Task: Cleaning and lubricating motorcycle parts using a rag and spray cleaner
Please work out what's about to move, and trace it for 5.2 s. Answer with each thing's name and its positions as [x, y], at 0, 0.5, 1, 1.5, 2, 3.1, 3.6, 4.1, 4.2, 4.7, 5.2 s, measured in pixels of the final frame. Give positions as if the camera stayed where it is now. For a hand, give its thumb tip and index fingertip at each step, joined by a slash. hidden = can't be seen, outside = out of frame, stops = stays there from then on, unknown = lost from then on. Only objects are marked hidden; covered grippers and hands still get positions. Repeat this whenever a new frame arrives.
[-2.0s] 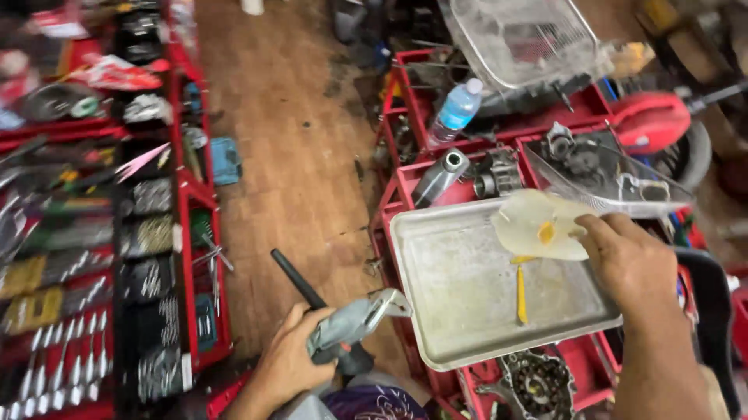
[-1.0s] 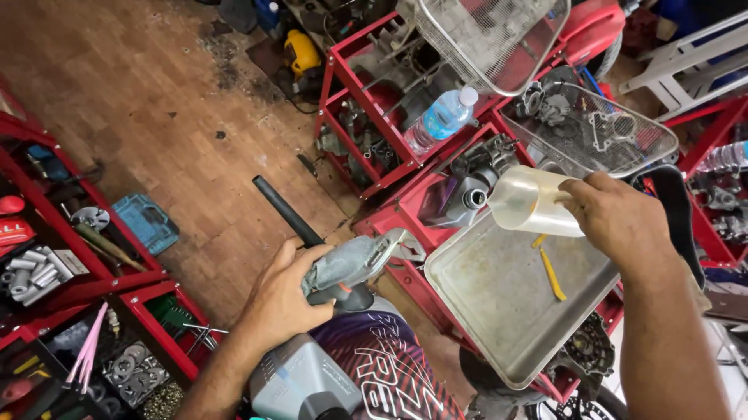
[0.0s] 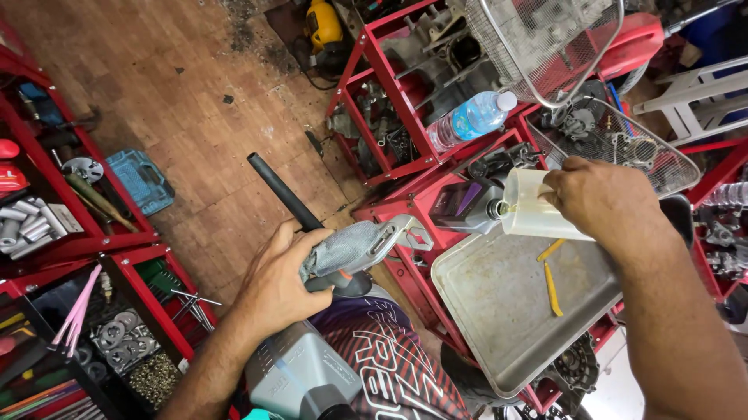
translucent plastic measuring cup: [538, 207] [528, 208] [524, 207] [516, 208] [511, 207] [507, 208] [506, 207] [506, 206] [506, 207] [505, 208] [511, 212]
slip-joint pliers: [372, 252] [369, 245] stops
grey rag: [339, 250] [337, 243] [342, 237] [342, 236] [343, 236] [342, 235] [344, 235] stops
black long-spout funnel: [299, 211] [296, 203] [299, 199] [299, 196] [299, 198] [299, 199] [300, 198] [300, 201] stops
grey one-litre oil bottle: [302, 373] [302, 368] [303, 361] [304, 357] [304, 358] [307, 358] stops
teal spray can cap: [262, 415] [255, 410] [256, 402] [263, 397] [263, 397] hidden hidden hidden hidden hidden hidden
left hand: [329, 291]/[329, 232] [327, 284]/[328, 225] [330, 280]/[331, 221] [336, 274]/[332, 220] [332, 280]/[331, 221] [333, 282]/[331, 221] [335, 283]/[334, 221] [343, 278]/[334, 224] stops
right hand: [539, 195]/[555, 194] [533, 194]/[553, 198] [537, 182]/[543, 194] [534, 181]/[534, 191] [530, 178]/[531, 186] [521, 178]/[523, 185] [521, 176]/[521, 184] [525, 177]/[516, 186] [523, 177]/[516, 186] [520, 177]/[514, 184] [530, 192]/[525, 206]

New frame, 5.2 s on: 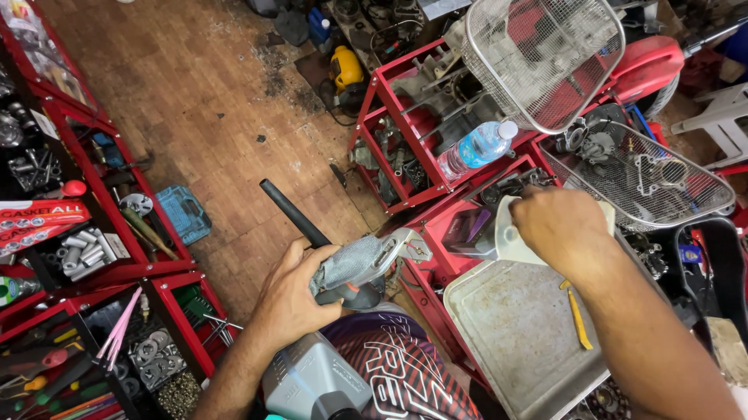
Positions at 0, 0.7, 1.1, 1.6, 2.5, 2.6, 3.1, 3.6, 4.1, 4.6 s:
translucent plastic measuring cup: [517, 234] [539, 232] [551, 229] [557, 229] [552, 229] [552, 231] [549, 230] [546, 229] stops
slip-joint pliers: [378, 264] [391, 261] [393, 257] stops
grey one-litre oil bottle: [316, 380] [323, 388] [326, 388] stops
right hand: [534, 215]/[531, 228] [553, 229]/[567, 230] [570, 223]/[584, 219] [578, 221]/[591, 215] [570, 223]/[588, 216] [571, 223]/[583, 215] [568, 224]/[582, 217] [567, 223]/[571, 216] [564, 224]/[566, 216] [561, 223]/[565, 218]

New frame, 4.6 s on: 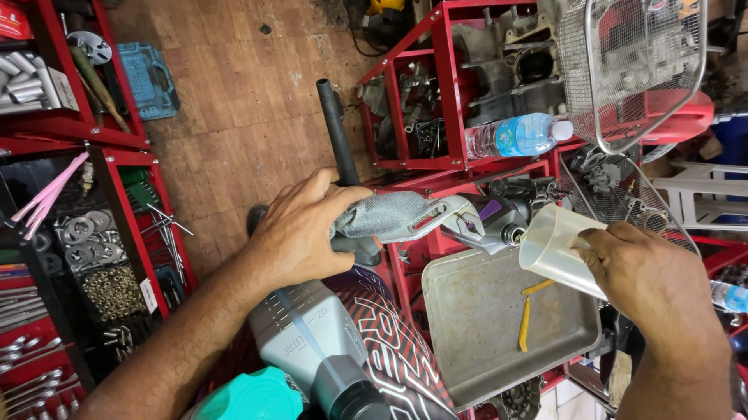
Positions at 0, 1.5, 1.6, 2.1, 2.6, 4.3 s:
translucent plastic measuring cup: [560, 247] [559, 248] [559, 248] [565, 254] [547, 271] outside
slip-joint pliers: [416, 224] [417, 227] [417, 227] [419, 227] [450, 240] outside
grey rag: [380, 216] [380, 220] [381, 219] [383, 219] [421, 226] outside
black long-spout funnel: [344, 160] [344, 164] [344, 163] [349, 166] [405, 173] outside
grey one-litre oil bottle: [310, 341] [310, 344] [311, 344] [313, 343] [340, 327] outside
teal spray can cap: [257, 396] [258, 398] [258, 398] [260, 395] [283, 361] outside
left hand: [366, 251]/[368, 194] [354, 258]/[369, 198] [357, 258]/[370, 197] [370, 255]/[372, 199] [397, 259]/[422, 210] outside
right hand: [585, 249]/[587, 244] [582, 251]/[585, 246] [583, 249]/[592, 246] [600, 273]/[605, 255] [572, 300]/[578, 289] outside

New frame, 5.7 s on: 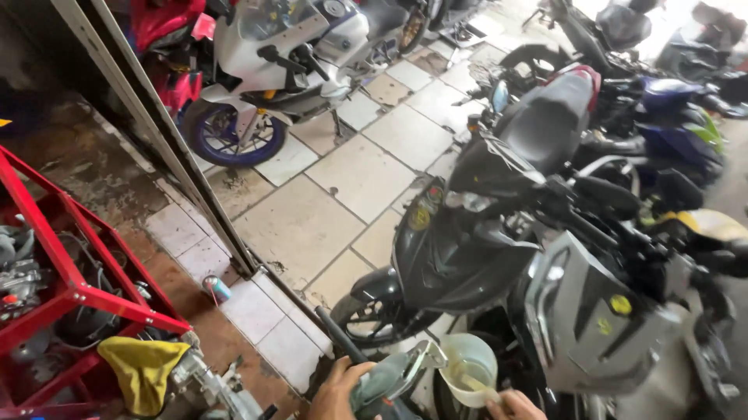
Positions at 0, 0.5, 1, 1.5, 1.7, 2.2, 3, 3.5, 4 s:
translucent plastic measuring cup: [466, 366] [398, 251] [378, 191] [397, 115] [423, 94] [466, 97] [495, 13] [511, 27] [527, 6]
slip-joint pliers: [403, 376] [354, 265] [330, 176] [367, 98] [391, 85] [437, 34] outside outside outside
grey rag: [379, 380] [332, 268] [312, 175] [353, 98] [381, 84] [430, 32] outside outside outside
black long-spout funnel: [351, 350] [308, 258] [297, 166] [342, 91] [373, 80] [426, 32] outside outside outside
grey one-litre oil bottle: hidden hidden hidden hidden [362, 96] [412, 42] outside outside outside
left hand: [380, 412]/[378, 364] [333, 278]/[333, 262] [310, 177]/[314, 172] [349, 107]/[351, 92] [374, 90]/[381, 80] [420, 35]/[430, 32] outside outside outside
right hand: [489, 399]/[502, 414] [411, 276]/[418, 281] [379, 208]/[382, 216] [395, 118]/[395, 132] [416, 99]/[414, 109] [458, 92]/[457, 101] [492, 15]/[493, 23] [509, 29]/[509, 33] [528, 7]/[527, 12]

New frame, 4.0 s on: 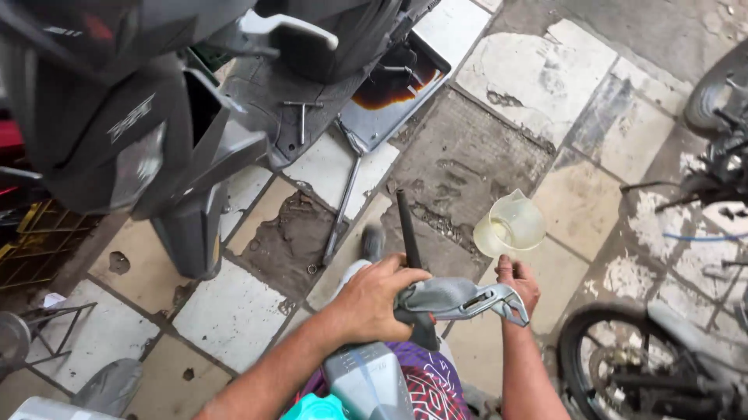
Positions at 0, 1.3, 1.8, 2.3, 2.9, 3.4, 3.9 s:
translucent plastic measuring cup: [510, 226] [479, 129] [471, 116] stops
slip-joint pliers: [465, 307] [433, 168] [423, 157] [425, 161] [414, 168] [408, 173] [422, 153]
grey rag: [436, 295] [421, 171] [411, 161] [412, 166] [405, 169] [398, 175] [412, 160]
black long-spout funnel: [413, 254] [405, 154] [393, 142] [394, 155] [496, 89] [484, 114] [480, 116]
grey one-litre oil bottle: [367, 383] [414, 201] [412, 196] [419, 203] [413, 202] [412, 204] [419, 196]
left hand: [407, 329]/[431, 277] [423, 184]/[416, 167] [414, 175]/[406, 155] [418, 180]/[407, 161] [410, 185]/[401, 162] [407, 188]/[395, 169] [418, 173]/[408, 156]
right hand: [505, 253]/[502, 267] [478, 142]/[476, 146] [470, 134]/[477, 120] [427, 186]/[416, 166] [514, 103]/[521, 103] [502, 105]/[501, 125] [523, 103]/[533, 108]

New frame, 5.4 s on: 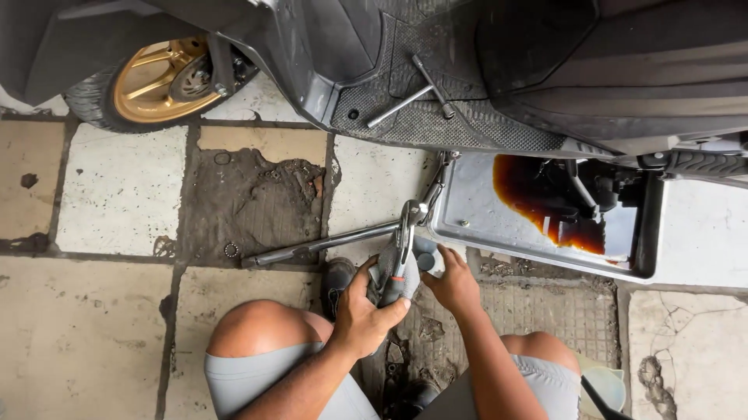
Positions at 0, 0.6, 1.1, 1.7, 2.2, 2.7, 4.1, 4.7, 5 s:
slip-joint pliers: [400, 259] [421, 264] [385, 198] [411, 144] [419, 90] [391, 91] [374, 87] stops
grey rag: [386, 273] [399, 269] [365, 198] [392, 133] [406, 86] [376, 88] [397, 320] [421, 292] [430, 263]
teal and purple spray can: hidden hidden [409, 410] [449, 321] [449, 321] [449, 321] [473, 303] [501, 277] [477, 281]
teal spray can cap: hidden outside [494, 389] [445, 287] [476, 214] [472, 134] [470, 121] stops
left hand: [405, 299]/[394, 265] [424, 301]/[396, 259] [396, 241]/[370, 201] [401, 174]/[385, 134] [402, 121]/[395, 79] [382, 118]/[366, 81] [428, 288]/[436, 268] [455, 275]/[449, 269] [438, 213]/[435, 224]
right hand: [424, 275]/[439, 243] outside [496, 412]/[495, 348] [429, 298]/[450, 275] [457, 224]/[497, 201] [452, 151]/[485, 129] [491, 307]/[474, 265] [483, 269]/[498, 240] [438, 279]/[462, 234]

